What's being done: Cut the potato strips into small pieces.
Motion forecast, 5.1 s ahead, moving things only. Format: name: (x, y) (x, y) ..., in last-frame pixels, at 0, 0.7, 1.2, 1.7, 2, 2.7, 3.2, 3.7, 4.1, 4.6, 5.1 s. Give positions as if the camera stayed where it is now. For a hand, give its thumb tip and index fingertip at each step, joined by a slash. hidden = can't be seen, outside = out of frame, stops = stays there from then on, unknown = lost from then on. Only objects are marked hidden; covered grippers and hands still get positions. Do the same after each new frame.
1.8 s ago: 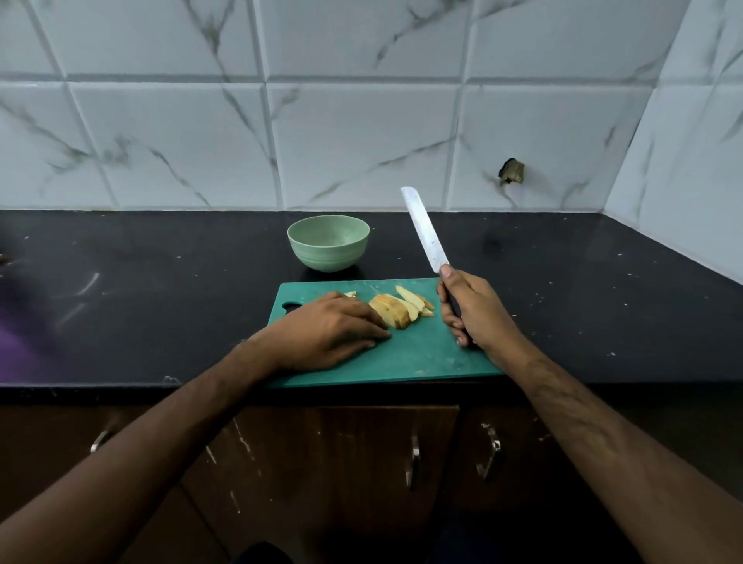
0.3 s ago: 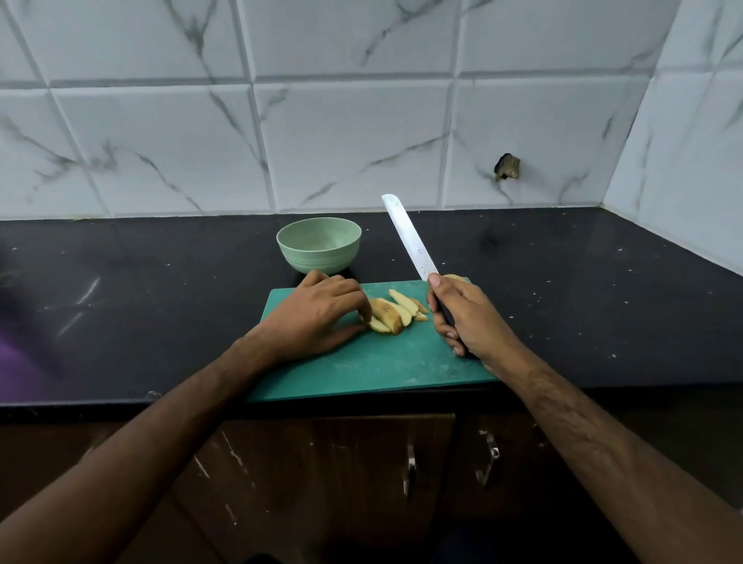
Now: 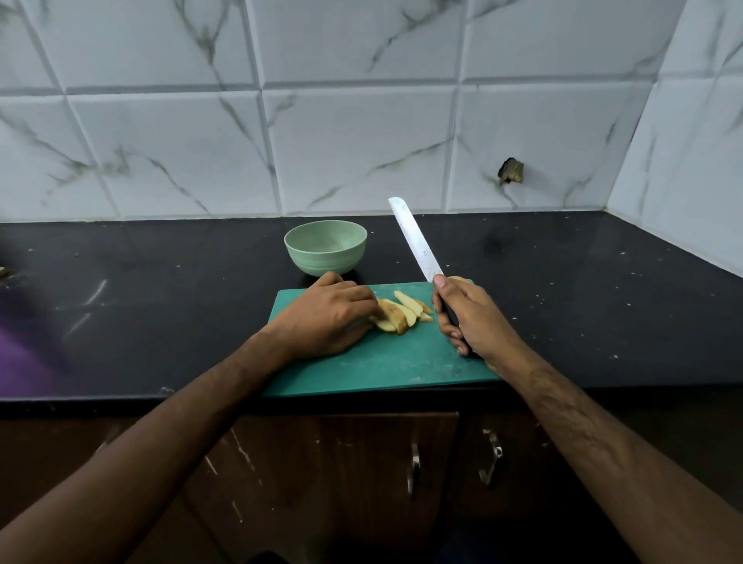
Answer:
knife with black handle: (431, 270) (430, 270) (425, 273) (423, 351) (411, 368) (403, 374) (406, 371) (408, 369) (406, 369) (407, 366) (404, 376)
potato slice: (383, 323) (375, 325) (370, 343) (370, 340) (372, 343) (372, 343) (371, 343) (370, 343) stops
left hand: (373, 320)/(378, 315) (375, 333)/(380, 317) (371, 349)/(372, 334) (354, 330)/(355, 318) (362, 344)/(360, 330) (361, 346)/(356, 340) (361, 342)/(349, 329) (360, 348)/(363, 327) (358, 348)/(360, 329) (353, 345)/(352, 318) (355, 346)/(355, 334)
right hand: (436, 276)/(438, 310) (436, 275)/(436, 310) (429, 278)/(433, 311) (425, 360)/(446, 388) (411, 375)/(433, 403) (397, 379)/(420, 394) (402, 379)/(424, 393) (404, 375)/(425, 393) (401, 373)/(424, 394) (404, 370)/(429, 395) (398, 383)/(420, 397)

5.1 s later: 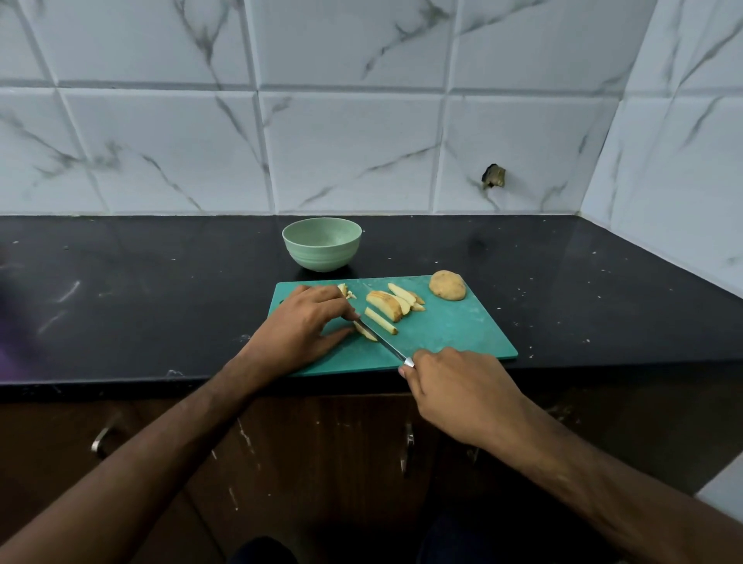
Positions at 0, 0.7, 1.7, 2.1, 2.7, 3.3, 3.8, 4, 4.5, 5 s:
knife with black handle: (402, 356) (416, 344) (429, 344) (414, 344) (416, 335) (404, 345) (400, 333) (400, 353) (396, 350) (391, 339)
thin potato strip: hidden hidden (353, 319) (347, 322) (344, 324) stops
left hand: (355, 331)/(354, 321) (358, 327)/(367, 295) (339, 322)/(342, 310) (333, 329)/(347, 318) (333, 330)/(343, 318) (324, 328)/(342, 323) (328, 327)/(337, 319) (328, 328)/(340, 321) (331, 328)/(334, 322) (330, 327)/(326, 320)
right hand: (396, 362)/(416, 375) (416, 350)/(447, 375) (428, 346)/(453, 373) (412, 348)/(437, 372) (415, 337)/(439, 367) (405, 348)/(426, 373) (400, 336)/(424, 363) (395, 356)/(417, 379) (394, 353)/(418, 376) (390, 344)/(417, 369)

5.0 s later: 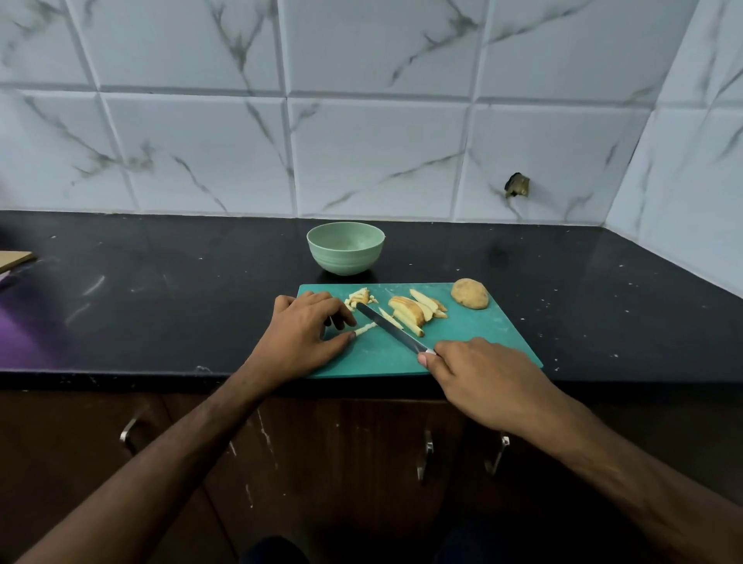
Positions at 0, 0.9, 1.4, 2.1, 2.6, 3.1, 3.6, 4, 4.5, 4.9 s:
knife with black handle: (417, 345) (413, 365) (424, 369) (471, 311) (447, 365) (440, 328) (437, 351) (423, 359) (416, 360) (415, 352)
tapered potato strip: (391, 319) (391, 319) (391, 319) (393, 318) (378, 297) (361, 321) (369, 331) (366, 331) (361, 333) (359, 334)
left hand: (354, 330)/(350, 324) (352, 332)/(347, 331) (353, 332)/(345, 326) (385, 313)/(392, 307) (364, 299)/(372, 294) (348, 321)/(358, 315) (355, 331)/(363, 326) (355, 332)/(365, 326) (355, 332)/(362, 324) (351, 329)/(346, 322)
right hand: (415, 350)/(442, 377) (408, 369)/(433, 393) (423, 374)/(450, 402) (475, 316)/(491, 352) (451, 368)/(480, 389) (442, 329)/(464, 357) (441, 352)/(466, 384) (420, 362)/(441, 389) (411, 365)/(433, 389) (414, 355)/(436, 383)

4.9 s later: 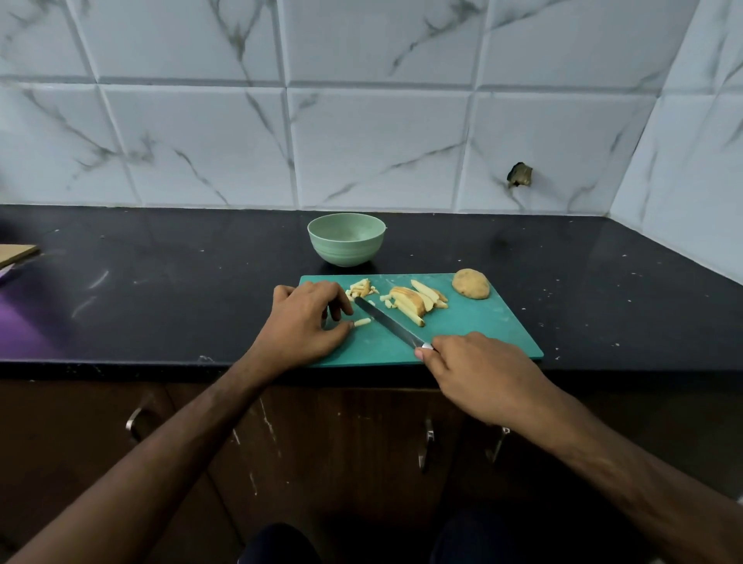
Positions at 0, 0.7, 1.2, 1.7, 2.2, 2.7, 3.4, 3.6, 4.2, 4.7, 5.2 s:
knife with black handle: (416, 341) (409, 357) (406, 358) (431, 289) (454, 251) (452, 255) (449, 256) (449, 254) (450, 256) (438, 274) (451, 333)
thick potato strip: (410, 313) (410, 313) (410, 313) (410, 313) (410, 313) (410, 313) (410, 313) (409, 310) (403, 317) (391, 323) (392, 324)
left hand: (352, 319)/(347, 312) (354, 323)/(345, 323) (352, 323)/(345, 323) (356, 324)/(353, 319) (397, 311)/(403, 273) (380, 286)/(385, 266) (380, 286)/(383, 280) (393, 299)/(401, 293) (389, 318)/(390, 310) (370, 329)/(391, 319) (373, 328)/(388, 326)
right hand: (415, 343)/(437, 372) (404, 360)/(426, 385) (401, 361)/(423, 387) (438, 293)/(457, 326) (459, 256)/(458, 288) (455, 259)/(452, 289) (453, 259)/(452, 291) (453, 259)/(453, 292) (453, 260)/(453, 292) (441, 277)/(446, 307) (452, 338)/(473, 365)

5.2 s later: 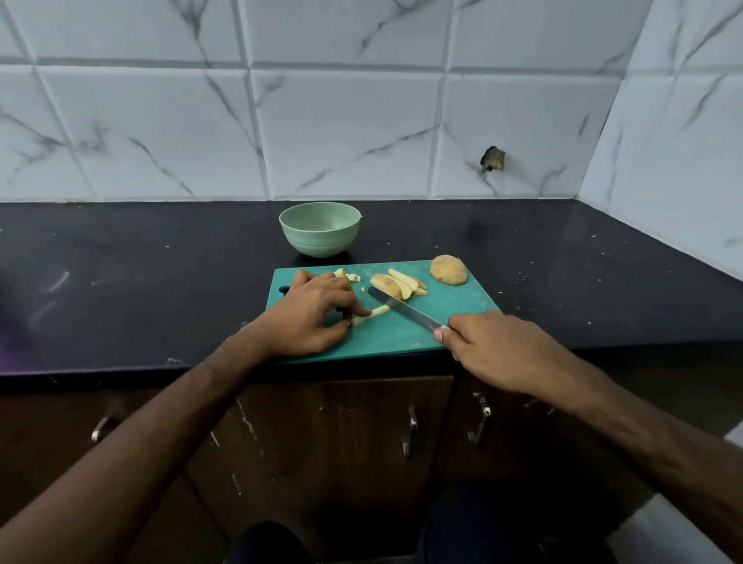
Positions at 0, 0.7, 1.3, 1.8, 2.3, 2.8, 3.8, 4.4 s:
knife with black handle: (430, 322) (428, 333) (426, 332) (419, 316) (406, 331) (402, 335) (397, 347) (440, 252)
left hand: (351, 321)/(367, 317) (352, 322)/(366, 317) (353, 322)/(365, 315) (352, 323)/(360, 318) (352, 322)/(357, 318) (354, 324)/(351, 322) (352, 325)/(338, 325) (374, 319)/(388, 299)
right hand: (431, 326)/(453, 352) (427, 333)/(448, 355) (425, 332)/(447, 354) (418, 318)/(439, 341) (404, 332)/(425, 353) (399, 338)/(420, 359) (395, 351)/(416, 370) (446, 253)/(453, 285)

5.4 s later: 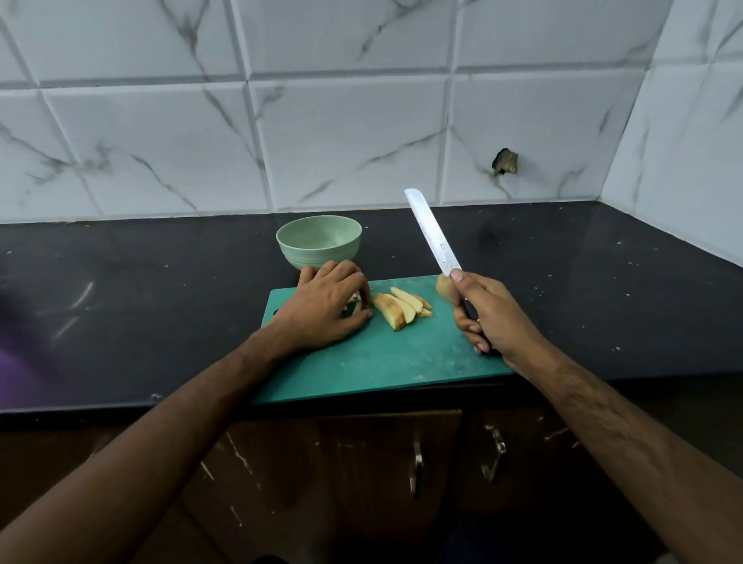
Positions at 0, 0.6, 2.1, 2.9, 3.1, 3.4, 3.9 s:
knife with black handle: (448, 264) (447, 264) (448, 265) (429, 369) (417, 364) (418, 362) (409, 378)
potato slice with skin: (389, 310) (390, 313) (391, 342) (388, 346) stops
left hand: (370, 312)/(363, 302) (379, 309)/(385, 298) (381, 341)/(378, 335) (370, 350)/(378, 339) (369, 352)/(377, 341) (371, 352)/(379, 342) (371, 353)/(371, 345)
right hand: (454, 269)/(455, 303) (452, 270)/(453, 303) (453, 270)/(453, 302) (430, 373)/(449, 409) (415, 366)/(436, 400) (415, 361)/(438, 393) (400, 383)/(424, 394)

